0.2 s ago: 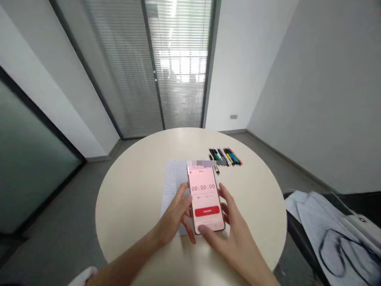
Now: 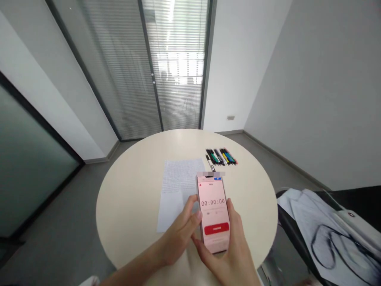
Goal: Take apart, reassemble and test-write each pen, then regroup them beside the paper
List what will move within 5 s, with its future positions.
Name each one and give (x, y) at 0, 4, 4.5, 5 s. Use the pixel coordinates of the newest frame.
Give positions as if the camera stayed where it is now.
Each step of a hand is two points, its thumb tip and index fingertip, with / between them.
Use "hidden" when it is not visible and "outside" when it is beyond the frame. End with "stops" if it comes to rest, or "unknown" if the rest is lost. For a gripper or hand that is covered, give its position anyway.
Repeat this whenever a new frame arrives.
smartphone with pink timer screen: (213, 213) (301, 216) (303, 214) (301, 217)
right hand: (200, 232)/(228, 197) (294, 220)/(302, 222) (291, 209)/(299, 209) (255, 170)/(249, 168)

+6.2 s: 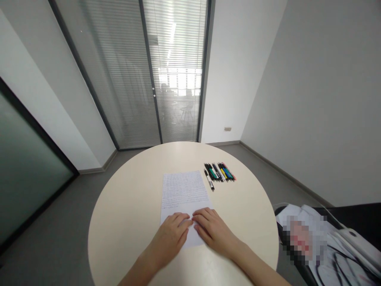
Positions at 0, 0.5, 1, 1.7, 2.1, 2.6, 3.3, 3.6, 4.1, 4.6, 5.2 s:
bunch of assorted pens: (219, 172) (219, 172) (216, 170) (212, 171) (153, 206) (118, 217) (125, 221) (138, 216) (139, 197) (144, 195) (145, 193)
left hand: (186, 229)/(196, 223) (186, 232)/(196, 222) (186, 232)/(195, 223) (186, 232)/(196, 221) (167, 206)/(161, 188) (131, 203)/(126, 205) (137, 203)/(128, 204) (141, 203)/(131, 198) (145, 183)/(141, 178) (145, 180)/(138, 175) (146, 193)/(145, 181)
right hand: (197, 226)/(192, 222) (209, 187)/(209, 181) (207, 171)/(219, 164) (205, 173)/(207, 170) (158, 223)/(154, 193) (148, 246)/(147, 211) (149, 247)/(148, 242) (145, 237)/(153, 228) (194, 195)/(192, 196) (213, 186)/(211, 186) (156, 188)/(157, 182)

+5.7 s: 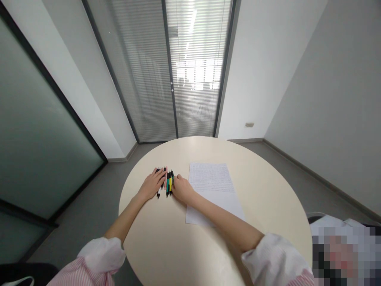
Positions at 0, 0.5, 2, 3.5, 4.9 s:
green pen with black grip: (173, 181) (171, 182) (168, 185) (171, 189) (205, 185)
left hand: (164, 179)/(167, 171) (164, 187)/(163, 174) (160, 191)/(162, 181) (194, 209)/(199, 204) (200, 183)/(197, 184)
right hand: (170, 186)/(172, 181) (166, 201)/(167, 192) (158, 203)/(157, 187) (218, 229)/(209, 214) (213, 189)/(211, 189)

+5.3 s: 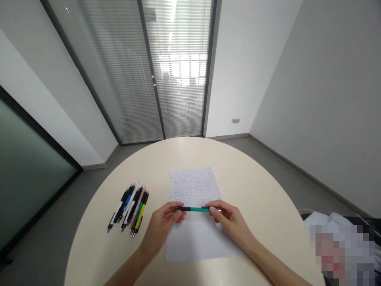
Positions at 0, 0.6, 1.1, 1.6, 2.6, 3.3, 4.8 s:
green pen with black grip: (194, 209) (197, 205) (210, 202) (208, 209) (202, 210) (203, 210) (205, 208)
small metal pen tip cone: hidden hidden (191, 203) (188, 213) hidden (181, 214) (184, 212)
left hand: (182, 211)/(182, 206) (179, 208)/(179, 204) (186, 223)/(189, 214) (186, 225)/(187, 209) (180, 214)/(182, 225) (181, 215)/(183, 213) (182, 213)/(182, 214)
right hand: (210, 208)/(205, 208) (213, 198)/(207, 201) (213, 198)/(209, 199) (211, 204)/(208, 205) (204, 206)/(198, 208) (204, 208)/(198, 208) (204, 205)/(200, 206)

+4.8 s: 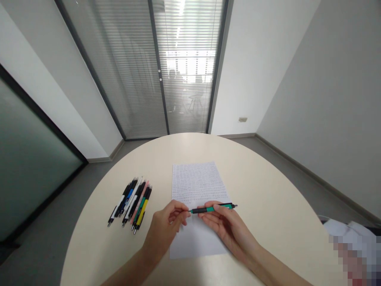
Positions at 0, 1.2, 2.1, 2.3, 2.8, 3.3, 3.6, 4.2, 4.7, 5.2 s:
green pen with black grip: (213, 208) (225, 207) (223, 210) (219, 214) (222, 213) (227, 211) (230, 208) stops
small metal pen tip cone: (189, 211) (180, 210) hidden hidden (183, 208) stops
small pen spring: hidden hidden hidden (194, 215) (191, 217) (189, 211) (189, 213) (191, 210) stops
thin black ink refill: hidden hidden hidden hidden (197, 217) (202, 211) (204, 206) stops
left hand: (187, 212)/(187, 213) (178, 212)/(188, 208) (185, 213)/(192, 208) (190, 220)/(195, 216) (188, 217)/(191, 222) (182, 213)/(184, 218) (185, 216)/(187, 222) stops
right hand: (212, 205)/(207, 205) (218, 204)/(220, 202) (216, 207)/(215, 203) (214, 215)/(211, 210) (216, 213)/(213, 207) (221, 211)/(220, 206) (223, 207)/(222, 203) stops

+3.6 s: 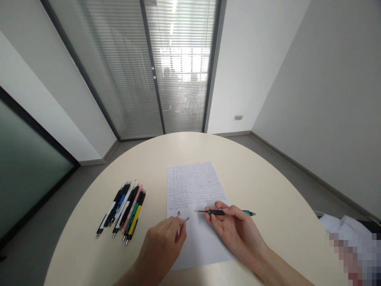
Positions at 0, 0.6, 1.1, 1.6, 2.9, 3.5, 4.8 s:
green pen with black grip: (229, 213) (229, 213) (229, 212) (229, 212) (227, 220) (232, 214) (218, 244)
thin black ink refill: (202, 211) (202, 210) (202, 210) (202, 209) (188, 213) (193, 220) (193, 225)
left hand: (181, 223)/(183, 229) (184, 221)/(185, 229) (184, 221)/(186, 228) (183, 221)/(185, 226) (189, 213)/(191, 214) (191, 226)/(192, 233) (224, 276)/(227, 275)
right hand: (222, 212)/(220, 207) (221, 212)/(220, 207) (221, 212)/(220, 207) (221, 211)/(221, 207) (221, 220)/(217, 217) (224, 212)/(222, 208) (207, 235)/(194, 221)

